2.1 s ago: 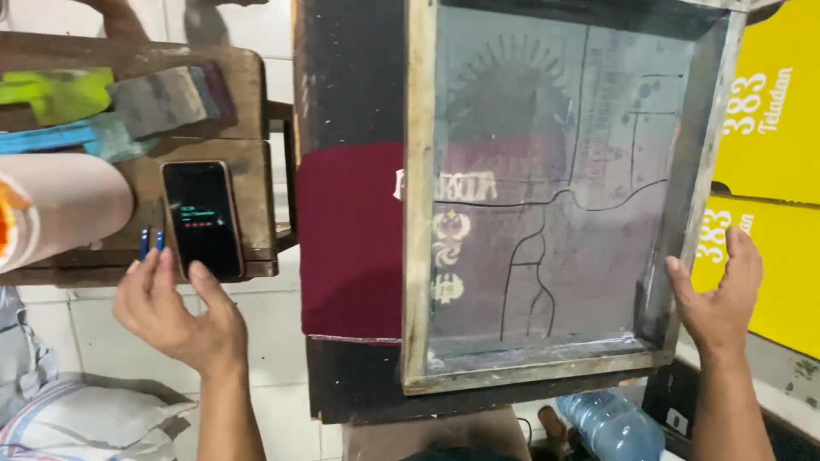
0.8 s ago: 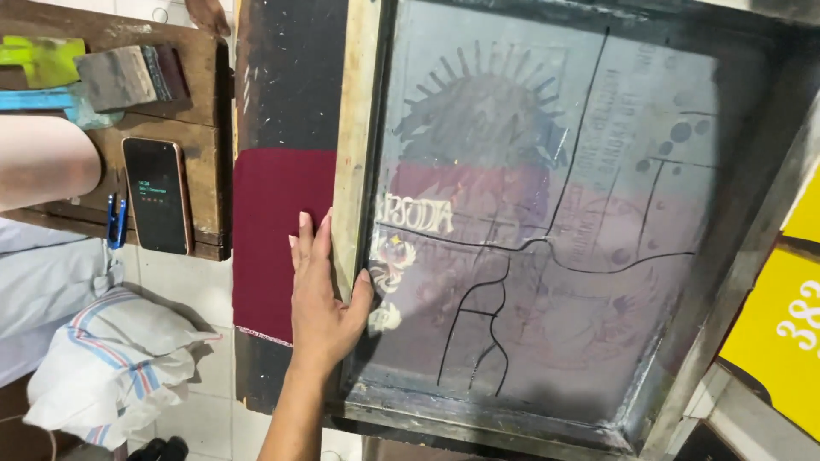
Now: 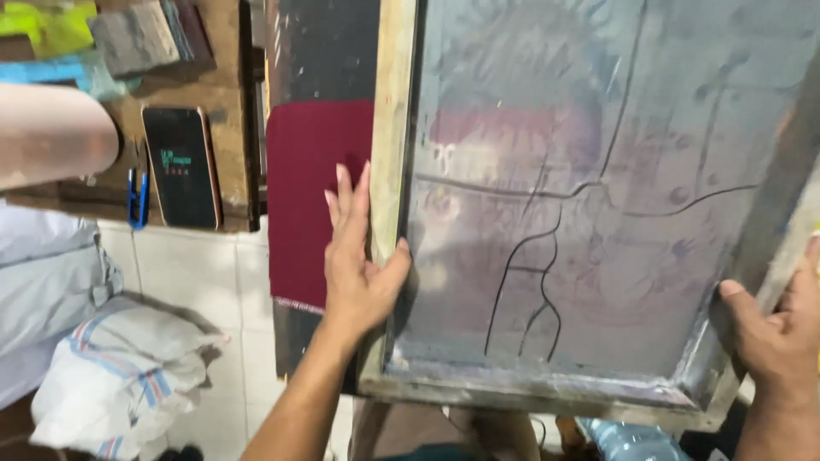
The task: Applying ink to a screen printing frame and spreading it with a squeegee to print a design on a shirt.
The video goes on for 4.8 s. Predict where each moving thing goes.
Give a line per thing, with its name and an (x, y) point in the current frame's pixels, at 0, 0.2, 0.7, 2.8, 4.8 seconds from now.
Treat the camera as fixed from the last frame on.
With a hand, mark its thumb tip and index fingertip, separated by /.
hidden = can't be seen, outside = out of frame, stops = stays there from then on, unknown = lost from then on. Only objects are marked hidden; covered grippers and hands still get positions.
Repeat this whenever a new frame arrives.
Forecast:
wooden screen printing frame: (583, 173) (549, 153) (553, 155) stops
left hand: (398, 247)/(364, 170) (361, 222)/(315, 149) (362, 222)/(321, 147) (452, 286)/(395, 196) (378, 237)/(338, 158)
right hand: (732, 283)/(809, 243) (716, 267)/(759, 224) (728, 262)/(758, 230) (733, 267)/(736, 294) (740, 276)/(742, 274)

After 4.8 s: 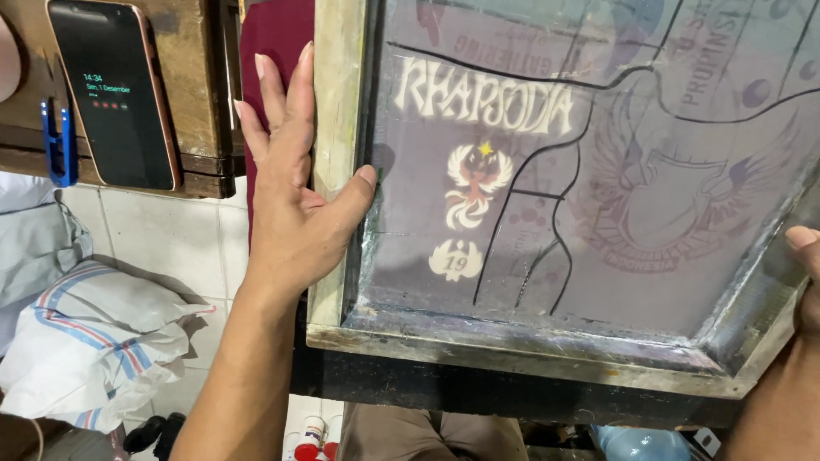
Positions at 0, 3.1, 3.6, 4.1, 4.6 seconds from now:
wooden screen printing frame: (596, 77) (605, 76) (629, 69) (655, 39) (655, 39)
white jar of orange ink: (8, 58) (8, 58) (8, 58) (8, 58) (27, 23)
left hand: (366, 176)/(308, 54) (367, 184)/(311, 64) (391, 167)/(291, 61) (54, 199)/outside outside
right hand: (795, 237)/(794, 235) (800, 233)/(793, 228) (811, 199)/outside (515, 145)/(551, 79) outside

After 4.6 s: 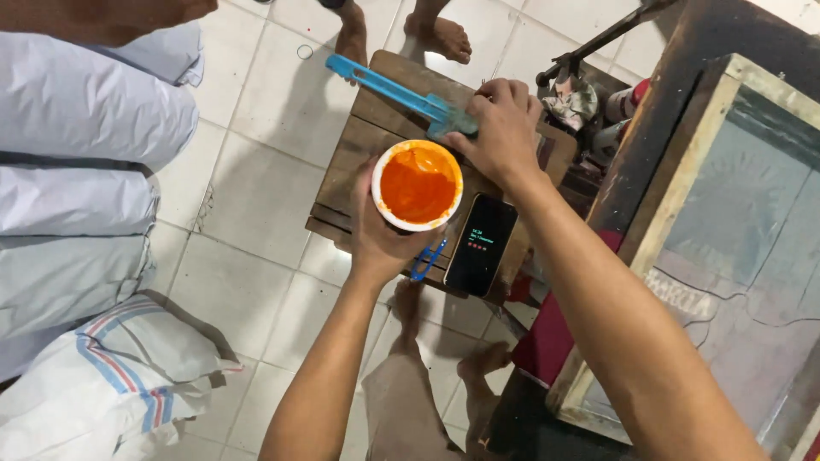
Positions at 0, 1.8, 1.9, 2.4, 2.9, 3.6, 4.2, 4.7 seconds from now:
white jar of orange ink: (415, 188) outside outside outside outside outside outside outside
blue spatula: (404, 97) hidden outside hidden hidden hidden hidden hidden
left hand: (442, 226)/(376, 160) outside outside outside outside outside outside outside

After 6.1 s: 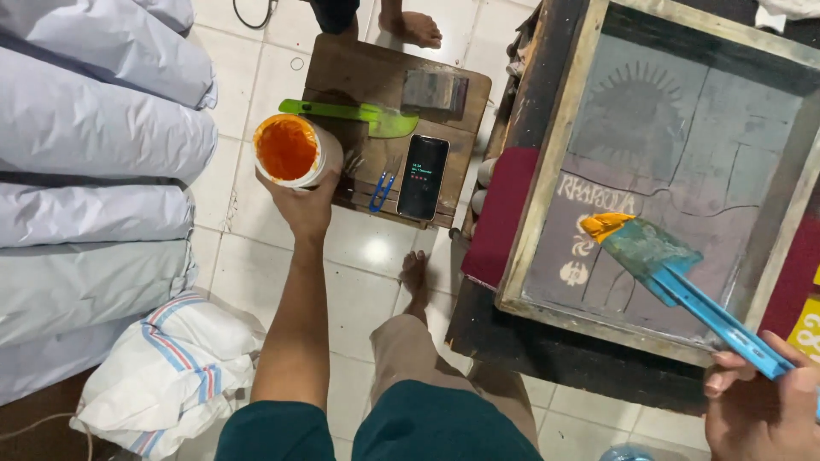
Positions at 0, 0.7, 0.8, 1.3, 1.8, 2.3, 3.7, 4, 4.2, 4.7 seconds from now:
blue spatula: (698, 301) (707, 271) (686, 277) (668, 272) (652, 262) (649, 273) (656, 280) (659, 283) (656, 276) (652, 276)
left hand: (337, 171)/(268, 148) (432, 223)/(369, 211) (522, 246)/(507, 209) (567, 263)/(567, 215) stops
right hand: (800, 362)/(764, 335) (737, 315)/(736, 293) (716, 318)/(717, 296) (691, 302)/(684, 287) (675, 295)/(668, 282) (672, 300)/(666, 288) (672, 311)/(665, 297) (676, 318)/(672, 300) (671, 312)/(667, 300) (660, 309)/(658, 298)

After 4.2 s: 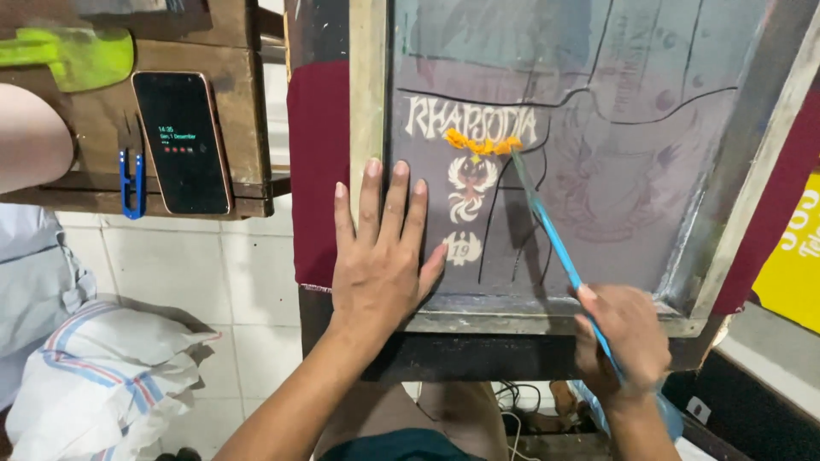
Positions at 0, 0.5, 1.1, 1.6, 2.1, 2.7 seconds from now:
blue spatula: (566, 262) (560, 264) (558, 258) (528, 251) (620, 256) outside
left hand: (445, 245)/(422, 183) (444, 245)/(421, 184) (445, 245)/(422, 182) (443, 245)/(421, 184) (442, 247)/(421, 188) (439, 263)/(430, 198)
right hand: (586, 324)/(582, 302) (571, 319)/(568, 300) (572, 319)/(572, 298) (538, 308)/(534, 290) (652, 313)/(605, 311) outside

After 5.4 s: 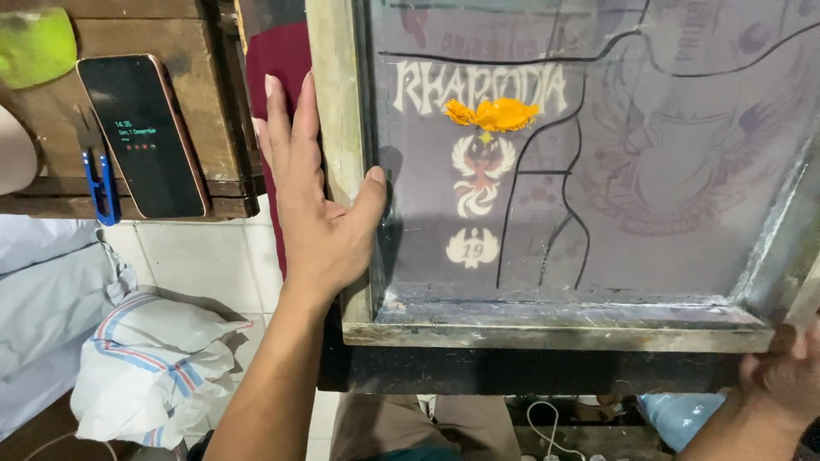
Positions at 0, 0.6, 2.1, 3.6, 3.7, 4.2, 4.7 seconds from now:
wooden screen printing frame: (596, 51) (591, 52) (596, 55) (582, 66) stops

